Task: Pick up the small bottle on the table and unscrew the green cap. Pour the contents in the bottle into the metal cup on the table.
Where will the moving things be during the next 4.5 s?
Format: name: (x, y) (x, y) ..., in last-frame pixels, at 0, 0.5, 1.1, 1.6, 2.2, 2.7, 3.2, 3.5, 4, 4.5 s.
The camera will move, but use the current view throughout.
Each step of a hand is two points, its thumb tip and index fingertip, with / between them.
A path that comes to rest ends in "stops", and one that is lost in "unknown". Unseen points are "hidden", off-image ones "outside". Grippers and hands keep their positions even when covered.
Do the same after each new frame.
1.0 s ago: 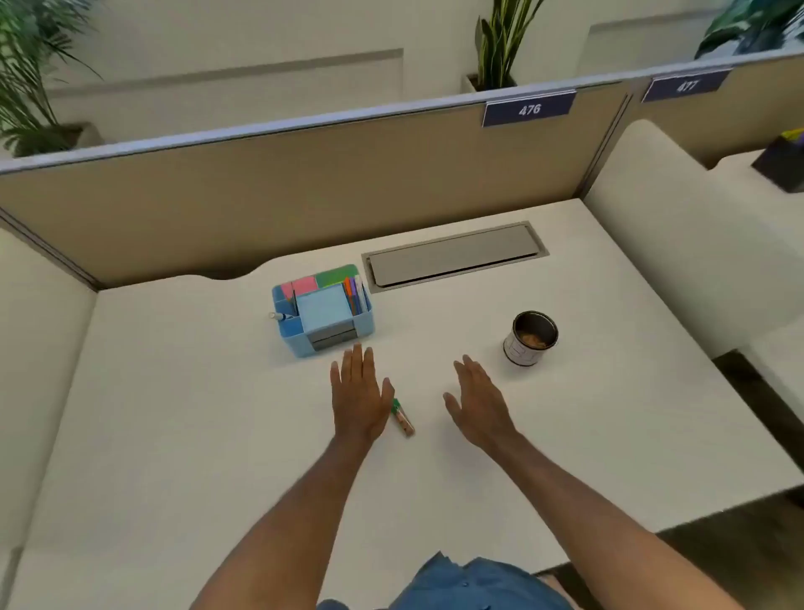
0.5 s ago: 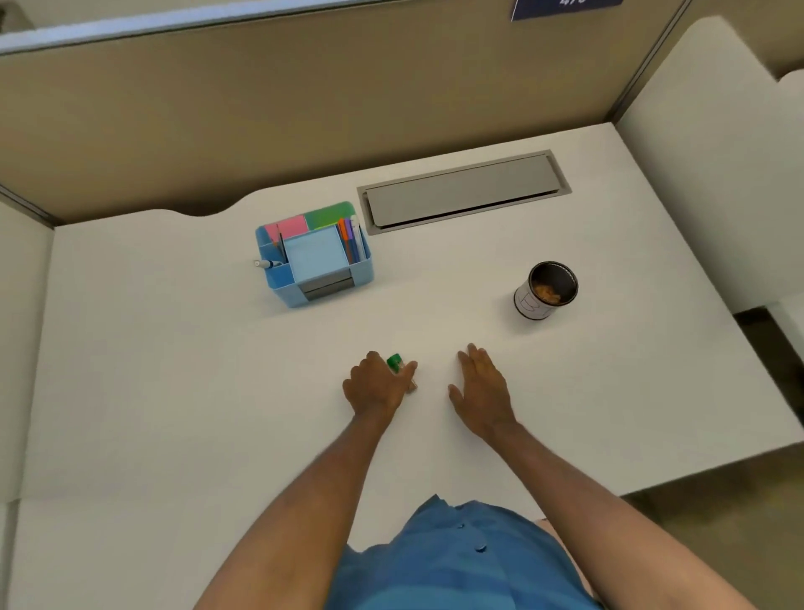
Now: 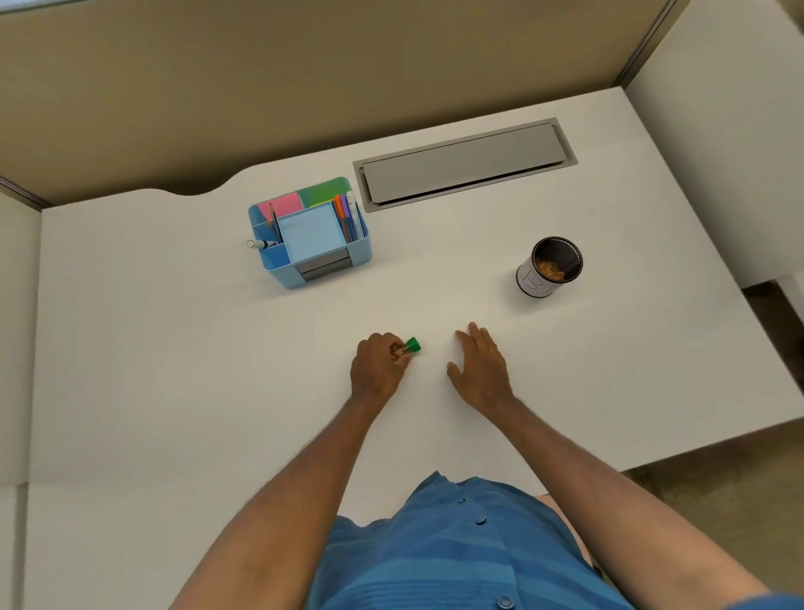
small clear bottle: (400, 351) (409, 362) (412, 380) (407, 381) (406, 370) (399, 367) (414, 369) (467, 363) (597, 275) (595, 268)
green bottle cap: (412, 345) (426, 356) (428, 373) (425, 372) (430, 359) (442, 344) (443, 353) hidden hidden hidden
left hand: (407, 355)/(402, 351) (422, 366)/(419, 356) (423, 384)/(422, 367) (420, 384)/(418, 364) (413, 378)/(414, 362) (408, 377)/(405, 363) (418, 373)/(416, 360) (465, 361)/(461, 349) (544, 309)/(523, 283) (576, 285)/(540, 236)
right hand: (452, 365)/(462, 333) (428, 366)/(422, 348) (426, 380)/(424, 367) (426, 382)/(421, 370) (427, 369)/(427, 356) (446, 358)/(440, 344) (446, 365)/(442, 337) (462, 368)/(465, 348) (586, 285)/(587, 270) (585, 276)/(586, 264)

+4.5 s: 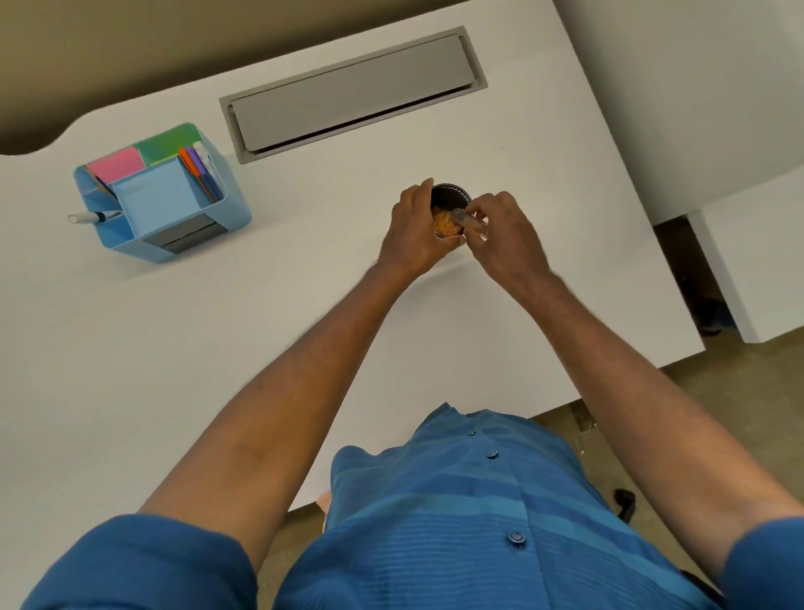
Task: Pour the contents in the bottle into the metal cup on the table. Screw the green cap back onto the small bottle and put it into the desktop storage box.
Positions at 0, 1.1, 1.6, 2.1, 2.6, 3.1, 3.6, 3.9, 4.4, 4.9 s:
small clear bottle: (469, 223) (468, 242) (394, 309) (367, 346) (307, 382) (278, 379) (263, 378) (252, 362) (250, 359) (199, 344)
green bottle cap: hidden hidden (333, 326) (337, 325) (290, 370) (263, 362) (255, 355) (251, 338) (247, 335) (199, 290)
left hand: (462, 239)/(425, 184) (394, 262)/(362, 229) (338, 341)/(325, 328) (337, 340)/(337, 328) (290, 391)/(284, 376) (254, 382)/(259, 367) (243, 374)/(247, 357) (238, 357)/(243, 339) (233, 351)/(237, 336) (183, 310)/(191, 297)
right hand: (469, 229)/(471, 215) (471, 257)/(471, 237) (397, 325)/(394, 303) (370, 359)/(365, 333) (308, 389)/(301, 371) (279, 388)/(275, 372) (256, 385)/(257, 366) (252, 364)/(256, 352) (248, 351)/(260, 352) (180, 330)/(198, 314)

